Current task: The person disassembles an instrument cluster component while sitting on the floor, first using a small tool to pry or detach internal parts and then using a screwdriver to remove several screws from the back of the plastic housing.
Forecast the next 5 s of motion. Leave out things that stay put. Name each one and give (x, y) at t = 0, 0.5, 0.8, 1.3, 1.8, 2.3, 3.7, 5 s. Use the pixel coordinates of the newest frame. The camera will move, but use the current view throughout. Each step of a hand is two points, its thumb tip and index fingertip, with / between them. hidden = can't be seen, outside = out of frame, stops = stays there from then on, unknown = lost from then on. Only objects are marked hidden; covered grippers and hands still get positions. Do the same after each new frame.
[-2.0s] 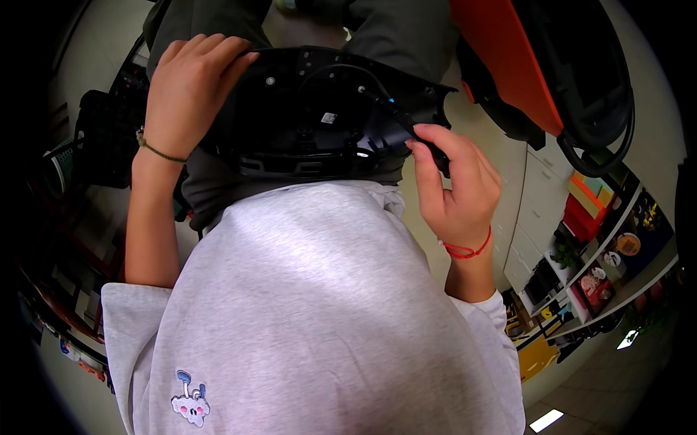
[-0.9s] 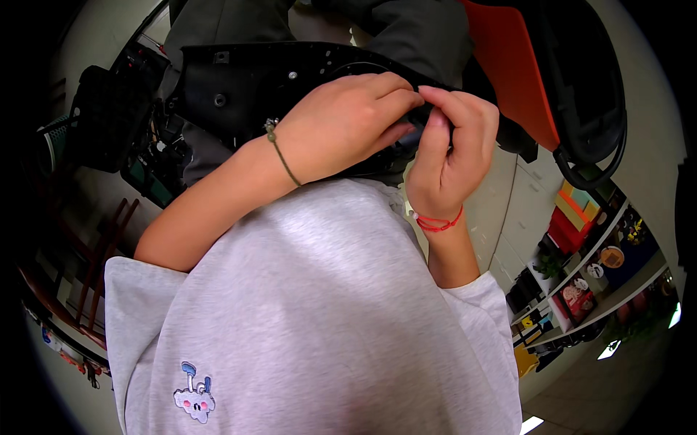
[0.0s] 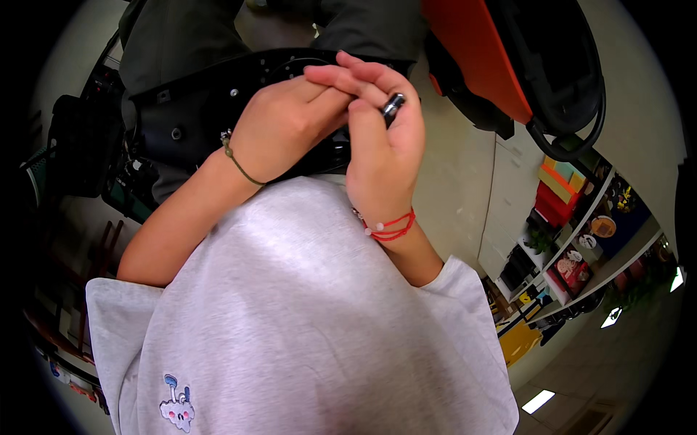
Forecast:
black L-shaped screwdriver: (387, 109) (388, 111) (381, 104) (364, 92) (364, 69) (374, 85) (371, 120) (370, 118)
left hand: (346, 116)/(349, 101) (342, 106)/(350, 87) (336, 106)/(352, 83) (329, 98)/(349, 72) (317, 82)/(345, 55) (327, 91)/(350, 74) (345, 111)/(356, 68) (332, 108)/(349, 86)
right hand: (359, 101)/(347, 67) (356, 107)/(388, 91) (342, 108)/(362, 81) (338, 94)/(349, 75) (338, 86)/(355, 68) (338, 90)/(360, 64) (331, 112)/(354, 98) (334, 114)/(356, 87)

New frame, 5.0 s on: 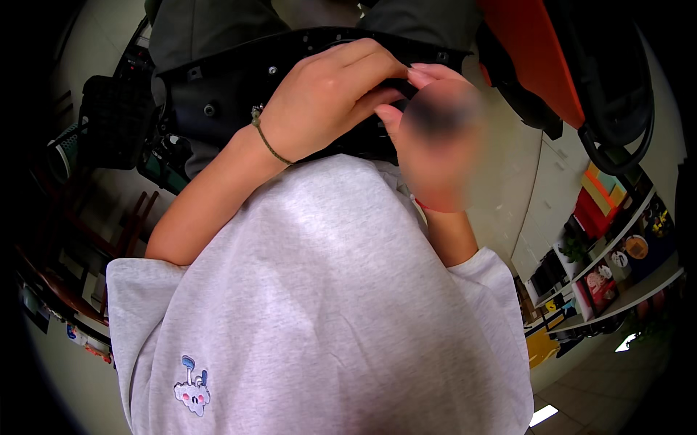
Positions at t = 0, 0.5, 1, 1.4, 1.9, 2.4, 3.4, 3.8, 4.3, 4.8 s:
black plastic instrument cluster housing: (272, 87) (272, 87) (272, 87) (272, 87) (272, 87) (272, 87) (294, 97) (289, 99) (273, 103) (263, 111)
black L-shaped screwdriver: (419, 107) (424, 108) (424, 104) (466, 102) (485, 101) (482, 103) (338, 125) (350, 106) (353, 59) (329, 90)
left hand: (379, 93)/(398, 70) (381, 91)/(398, 67) (387, 90)/(399, 68) (364, 94)/(382, 63) (368, 96)/(375, 80) (390, 93)/(391, 80) (190, 108)/(187, 95) (186, 111)/(184, 92) (195, 78)/(200, 58) (173, 70)/(182, 52)
right hand: (380, 100)/(406, 72) (390, 96)/(408, 77) (387, 96)/(408, 70) (431, 95)/(452, 74) (457, 99)/(475, 82) (468, 102)/(480, 85) (310, 122)/(311, 107) (325, 108)/(330, 86) (312, 73)/(320, 49) (299, 85)/(295, 62)

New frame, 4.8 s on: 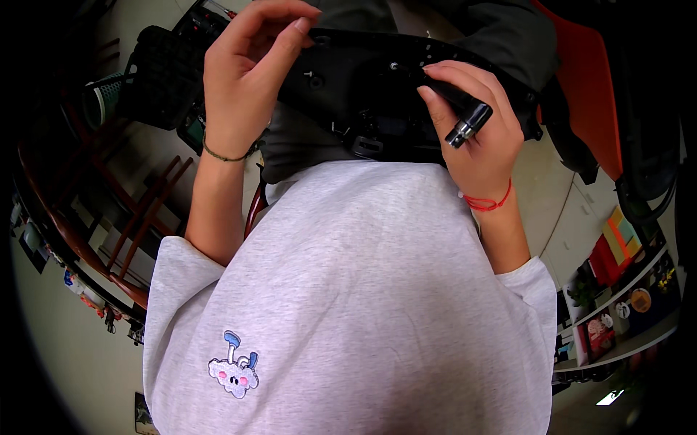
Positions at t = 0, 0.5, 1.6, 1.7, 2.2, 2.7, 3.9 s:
black plastic instrument cluster housing: (392, 100) (392, 100) (392, 100) (392, 100) (392, 100) (392, 100) (448, 123)
black L-shaped screwdriver: (455, 103) (432, 108) (425, 142) (426, 147) (403, 133) (390, 136) (442, 118)
left hand: (299, 29)/(310, 14) (368, 64)/(396, 38) (407, 203)/(438, 144) (396, 197)/(438, 145) (406, 176)/(418, 122) (399, 181)/(404, 131) (409, 161)/(453, 122)
right hand: (426, 89)/(433, 68) (418, 95)/(420, 78) (408, 116)/(397, 86) (402, 117)/(399, 85) (391, 118)/(379, 77) (425, 91)/(421, 49) (537, 135)/(534, 128)

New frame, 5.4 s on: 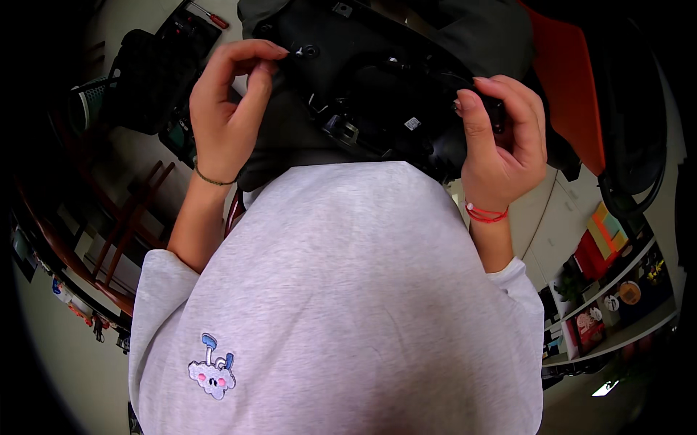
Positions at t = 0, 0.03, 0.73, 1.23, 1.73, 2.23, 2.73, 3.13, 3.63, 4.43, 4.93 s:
black plastic instrument cluster housing: (381, 92) (381, 92) (375, 82) (378, 82) (377, 84) (377, 116) stops
black L-shaped screwdriver: (479, 103) (478, 102) (470, 104) (482, 100) (482, 99) (480, 95) (471, 88) (470, 85) (464, 90) (447, 84) (464, 92)
left hand: (265, 68)/(275, 52) (266, 73)/(277, 57) (329, 120)/(339, 110) (331, 121)/(343, 111) (336, 121)/(343, 113) (400, 104)/(420, 75) (415, 88)/(436, 57) (421, 83)/(435, 62) (415, 87)/(426, 67) (407, 79)/(415, 56) (411, 81)/(418, 58)
right hand: (456, 96)/(478, 84) (456, 96)/(477, 83) (440, 106)/(461, 83) (461, 103)/(482, 86) (464, 103)/(485, 86) (460, 96)/(478, 78) (443, 96)/(467, 69) (465, 83)/(487, 49) (444, 82)/(467, 58) (436, 89)/(433, 59) (412, 83)/(434, 69)

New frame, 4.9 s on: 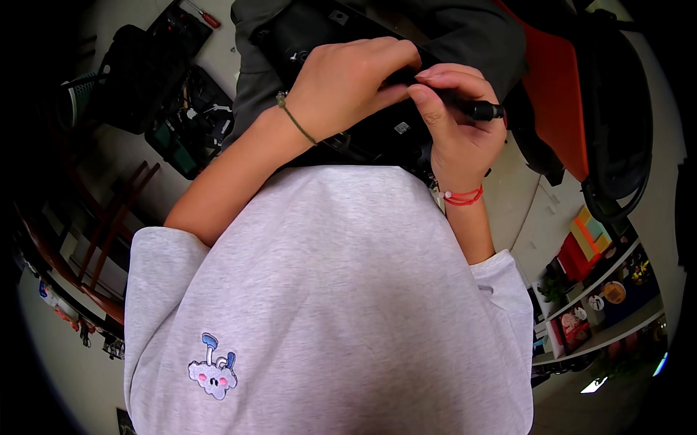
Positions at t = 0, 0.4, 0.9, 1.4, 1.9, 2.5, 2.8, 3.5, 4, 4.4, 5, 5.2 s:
black L-shaped screwdriver: (455, 102) (439, 96) (428, 89) (421, 90) (441, 92) (426, 97) (430, 78) (420, 77) (453, 76) (519, 112) (499, 115) (500, 118)
left hand: (402, 89)/(411, 66) (398, 80)/(402, 62) (397, 81)/(413, 55) (398, 92)/(416, 60) (396, 89)/(420, 64) (394, 88)/(401, 66) (400, 91)/(422, 61) (396, 82)/(408, 54) (396, 86)/(414, 52) (363, 111)/(371, 102) (341, 116)/(349, 119) (344, 120)/(355, 121)
right hand: (406, 92)/(428, 80) (396, 87)/(429, 64) (400, 86)/(427, 58) (405, 86)/(429, 60) (410, 89)/(435, 66) (402, 91)/(413, 74) (404, 87)/(431, 64) (406, 85)/(422, 62) (431, 82)/(454, 60) (500, 106)/(518, 91) (479, 113)/(498, 96) (484, 115)/(500, 99)

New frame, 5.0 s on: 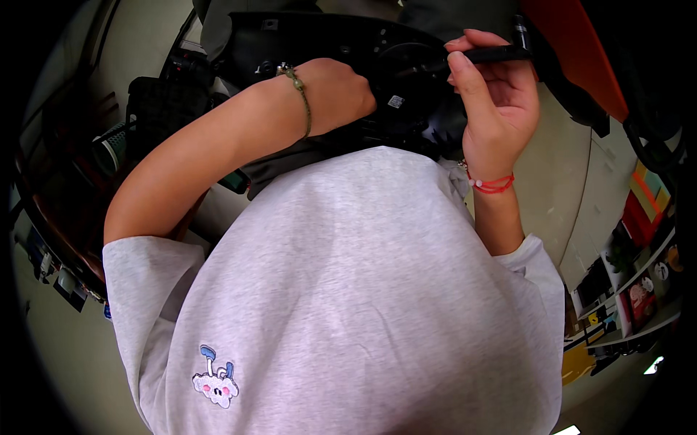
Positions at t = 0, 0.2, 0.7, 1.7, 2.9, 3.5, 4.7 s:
black L-shaped screwdriver: (479, 55) (484, 59) (484, 59) (483, 59) (501, 27) (507, 23) (522, 14)
left hand: (337, 108)/(349, 108) (342, 111)/(357, 108) (341, 108)/(348, 106) (338, 95)/(339, 92) (151, 102)/(151, 95) (268, 102)/(271, 103) (273, 83)/(272, 84)

